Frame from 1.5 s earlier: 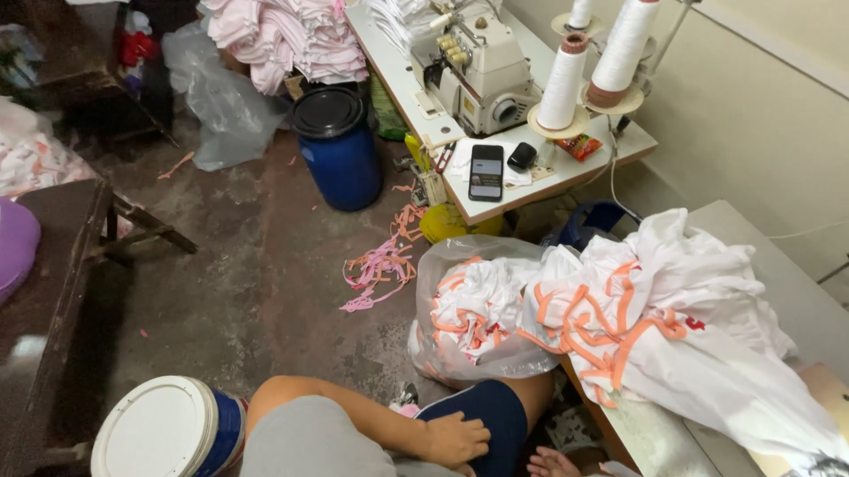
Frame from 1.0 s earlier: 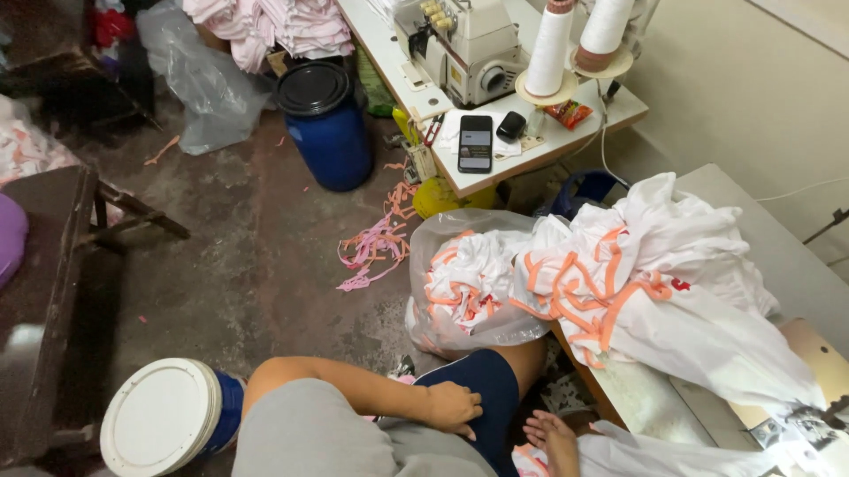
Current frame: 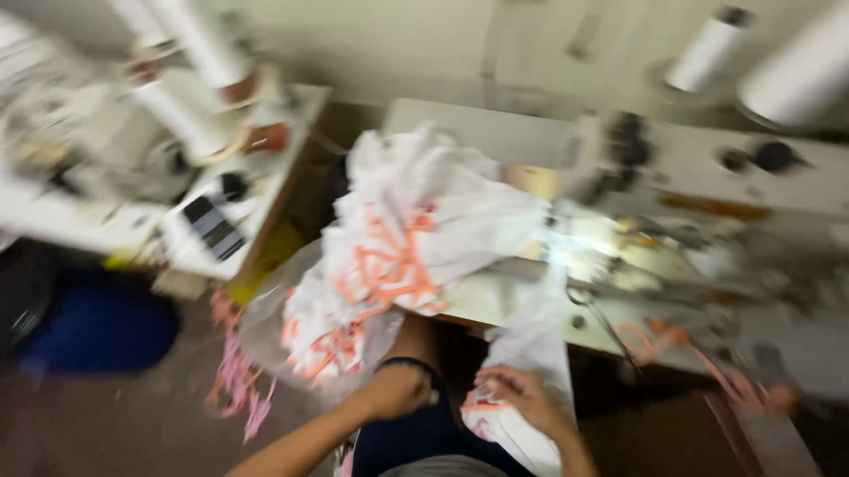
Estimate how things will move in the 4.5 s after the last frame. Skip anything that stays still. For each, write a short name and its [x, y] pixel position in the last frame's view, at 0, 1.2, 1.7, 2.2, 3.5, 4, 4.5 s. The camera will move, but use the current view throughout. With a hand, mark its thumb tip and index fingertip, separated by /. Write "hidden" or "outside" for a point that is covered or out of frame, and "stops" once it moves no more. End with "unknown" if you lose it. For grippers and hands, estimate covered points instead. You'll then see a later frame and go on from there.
white shirt with orange trim and red print: [531, 364] [527, 331] [524, 317] [524, 299] [522, 281] [521, 251] [525, 242]
left hand: [434, 396]/[419, 397] [544, 233]/[545, 226] [546, 240]/[538, 226] [555, 206]/[543, 194] [501, 207]/[496, 219] [513, 164]/[508, 174] [468, 286]/[461, 270]
right hand: [490, 385]/[479, 377] [578, 328]/[562, 333] [561, 337]/[548, 358] [559, 322]/[546, 345] [558, 335]/[537, 346] [560, 310]/[540, 317] [575, 286]/[556, 299]

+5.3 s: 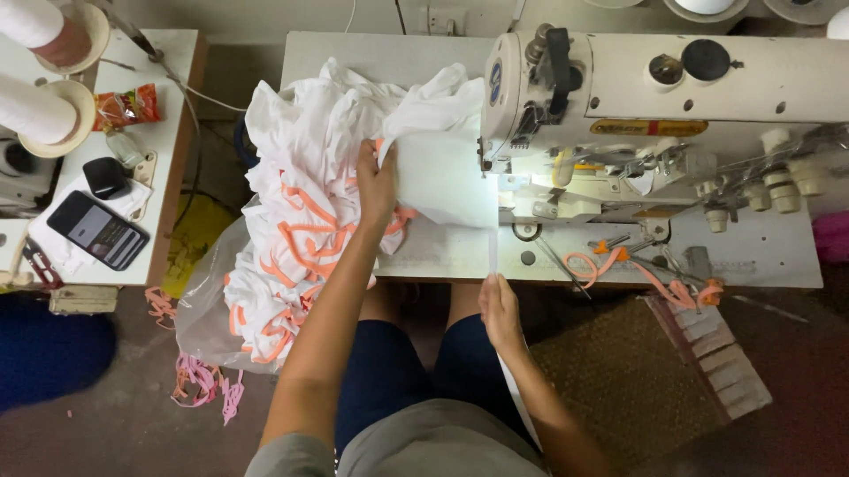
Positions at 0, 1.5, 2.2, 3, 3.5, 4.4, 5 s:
white shirt with orange trim and red print: [438, 162] [413, 128] [413, 128] [413, 128] hidden hidden hidden
white shirt with orange trim and red print: hidden [447, 309] [461, 291] [451, 266] [440, 232] [443, 226] [436, 187]
left hand: [388, 147]/[386, 150] [427, 247]/[433, 238] [423, 191]/[431, 187] [432, 169]/[415, 157] [427, 91]/[413, 88] [387, 173]/[386, 186] [394, 92]/[382, 118]
right hand: [495, 274]/[481, 301] [447, 329]/[443, 306] [504, 243]/[503, 244] [494, 283]/[481, 300] [485, 272]/[479, 268] [489, 282]/[481, 276] [487, 256]/[484, 279]

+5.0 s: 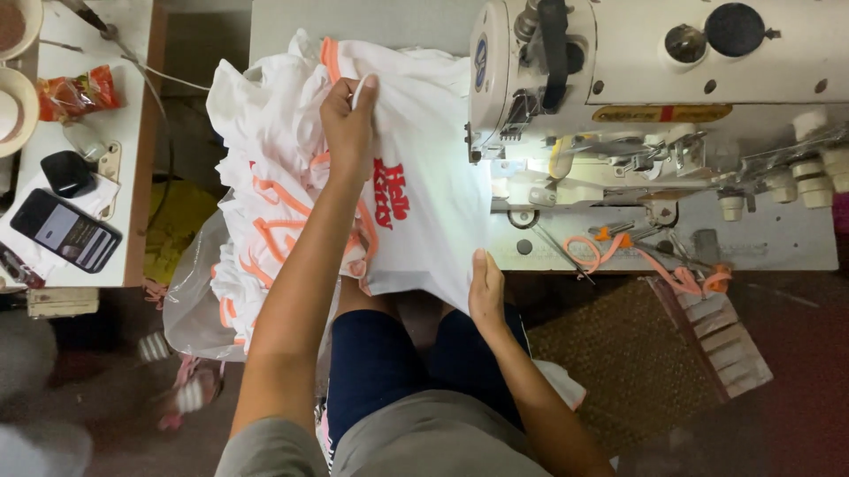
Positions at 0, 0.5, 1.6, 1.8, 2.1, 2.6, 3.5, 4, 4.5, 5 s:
white shirt with orange trim and red print: [561, 384] [561, 384] [528, 409] [521, 416] [497, 388] [486, 369] [468, 338] stops
left hand: [370, 77]/[359, 108] [383, 243]/[377, 235] [400, 150]/[404, 145] [496, 110]/[505, 71] [523, 71]/[520, 35] [343, 160]/[374, 154] [274, 290]/[263, 262] [111, 251]/[72, 243] [268, 277]/[278, 269] [476, 240]/[480, 216]
right hand: [481, 253]/[479, 277] [483, 216]/[467, 229] [479, 306]/[472, 325] [477, 303]/[468, 322] [489, 296]/[479, 312] [484, 297]/[475, 313] [373, 270]/[362, 283] [399, 284]/[392, 303] [396, 311]/[386, 321] [424, 321]/[416, 326]

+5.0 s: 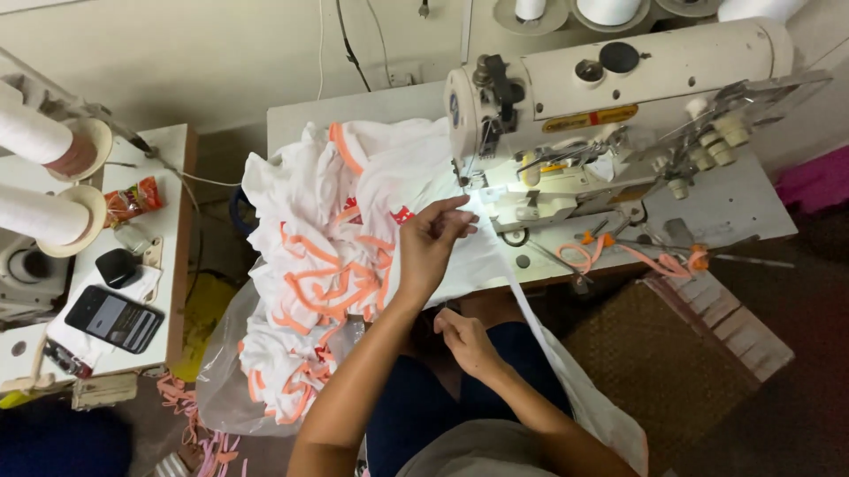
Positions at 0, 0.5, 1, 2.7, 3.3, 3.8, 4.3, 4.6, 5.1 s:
white shirt with orange trim and red print: [594, 404] [578, 379] [585, 352] stops
metal tweezers: [553, 257] [553, 257] [553, 257] [553, 257] [553, 257] [553, 257] [541, 223] [565, 217] [506, 230]
white sewing thread: hidden [438, 297] hidden hidden hidden [452, 281] [516, 292] [498, 287] [481, 257]
orange fabric strip: [594, 252] [594, 252] [594, 252] [594, 252] [594, 252] [594, 252] [594, 252] [601, 213] [577, 229]
left hand: [469, 216]/[468, 198] [388, 248]/[389, 249] [331, 132]/[334, 127] [463, 198]/[458, 189] [471, 261]/[470, 260] [455, 307]/[452, 305] [559, 355]/[544, 358] [492, 247]/[504, 231] [482, 241]/[467, 233]
right hand: [442, 320]/[436, 327] [501, 297]/[494, 285] [498, 272]/[487, 264] [642, 185]/[637, 171] unknown

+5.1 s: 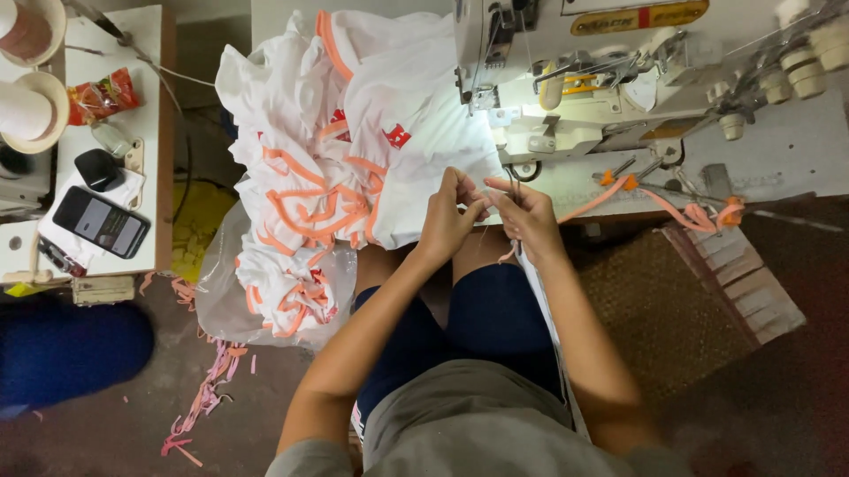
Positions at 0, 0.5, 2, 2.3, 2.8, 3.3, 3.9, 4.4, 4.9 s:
metal tweezers: [513, 193] [537, 160] [522, 176] [526, 158] [533, 128] [514, 136] [497, 135] [502, 140] [506, 142]
white sewing thread: [484, 219] [489, 198] [474, 168] [475, 178] [488, 160] [493, 143] [485, 134] [478, 114] hidden
orange fabric strip: [597, 199] [590, 191] [586, 190] [588, 186] [590, 182] stops
left hand: [487, 200]/[472, 190] [480, 206]/[473, 188] [477, 209]/[467, 171] [483, 170]/[488, 161] [489, 162]/[488, 159] [486, 144]/[488, 146] [484, 138]/[486, 141] [498, 167]/[489, 140] [473, 181]/[458, 190]
right hand: [491, 193]/[487, 182] [514, 169]/[506, 175] [478, 176]/[480, 170] [478, 172]/[484, 169] [485, 140]/[497, 154] [519, 156]/[515, 144] [499, 155]/[502, 146] [495, 134]/[495, 133] [497, 130]/[494, 127]

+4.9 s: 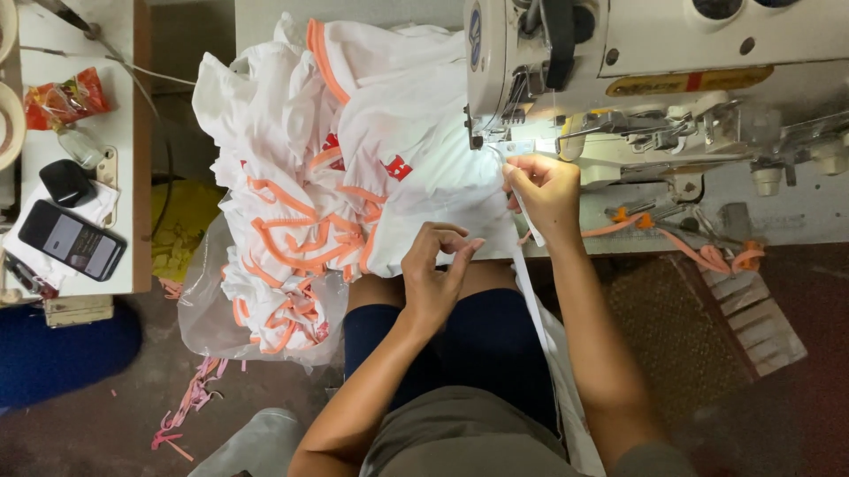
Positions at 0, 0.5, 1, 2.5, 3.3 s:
white shirt with orange trim and red print: [422, 162] [422, 162] [422, 162] [443, 184] [433, 171]
metal tweezers: [519, 199] [519, 198] [526, 199] [520, 198] [561, 216]
left hand: [480, 238]/[463, 249] [471, 236]/[454, 246] [458, 232]/[441, 235] [446, 75]/[465, 75] outside
right hand: [508, 171]/[503, 166] [508, 170]/[504, 163] [514, 163]/[513, 158] [491, 186]/[483, 184] [559, 210]/[546, 208]

